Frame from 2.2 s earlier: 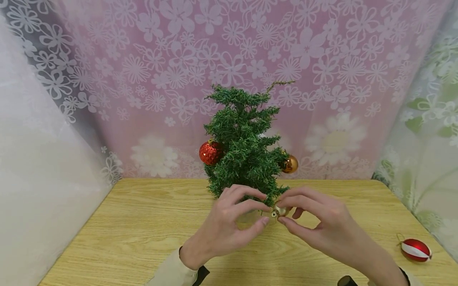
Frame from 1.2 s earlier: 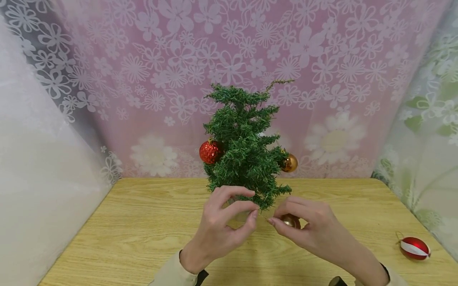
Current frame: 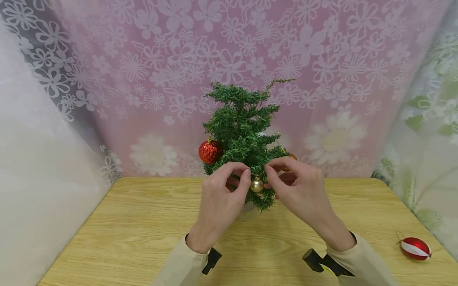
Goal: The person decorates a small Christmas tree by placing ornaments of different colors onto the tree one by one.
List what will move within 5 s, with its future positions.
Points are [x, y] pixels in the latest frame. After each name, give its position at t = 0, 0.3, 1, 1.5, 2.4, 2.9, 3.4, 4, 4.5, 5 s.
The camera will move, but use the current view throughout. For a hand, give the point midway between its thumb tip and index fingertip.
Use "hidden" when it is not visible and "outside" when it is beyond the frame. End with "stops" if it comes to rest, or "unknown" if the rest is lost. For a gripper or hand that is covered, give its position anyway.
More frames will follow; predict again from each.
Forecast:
small gold ball ornament: [257, 186] [255, 190] [257, 195] [233, 194] stops
red and white striped ball ornament: [415, 249] [415, 249] [415, 249] [415, 249] [415, 249] [415, 249] [394, 242] [359, 216] hidden hidden
left hand: [255, 174] [255, 174] [258, 175] [267, 170] [263, 173] [252, 174] [242, 175] [230, 173] stops
right hand: [269, 171] [266, 177] [285, 183] [338, 194] [385, 226] unknown

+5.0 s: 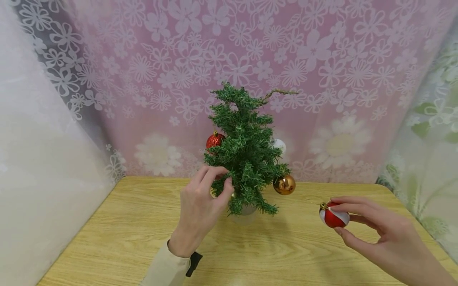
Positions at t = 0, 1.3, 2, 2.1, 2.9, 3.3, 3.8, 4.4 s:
red and white striped ball ornament: [335, 215] [295, 210] [290, 216] [290, 216] [305, 229] [306, 230] [272, 228] [262, 213]
left hand: [233, 176] [277, 209] [282, 221] [282, 221] [272, 212] [275, 214] [268, 212] [255, 194]
right hand: [337, 223] [305, 223] [297, 225] [296, 225] [297, 233] [285, 225] [281, 215] [272, 198]

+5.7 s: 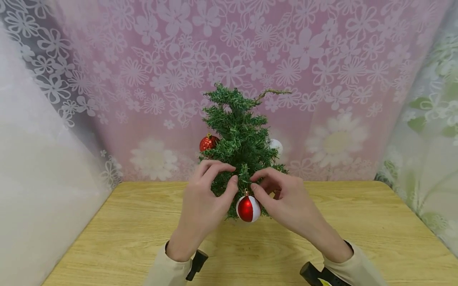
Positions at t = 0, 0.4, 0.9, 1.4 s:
left hand: [240, 176] [225, 162] [221, 160] unknown
right hand: [256, 186] [274, 182] [277, 179] unknown

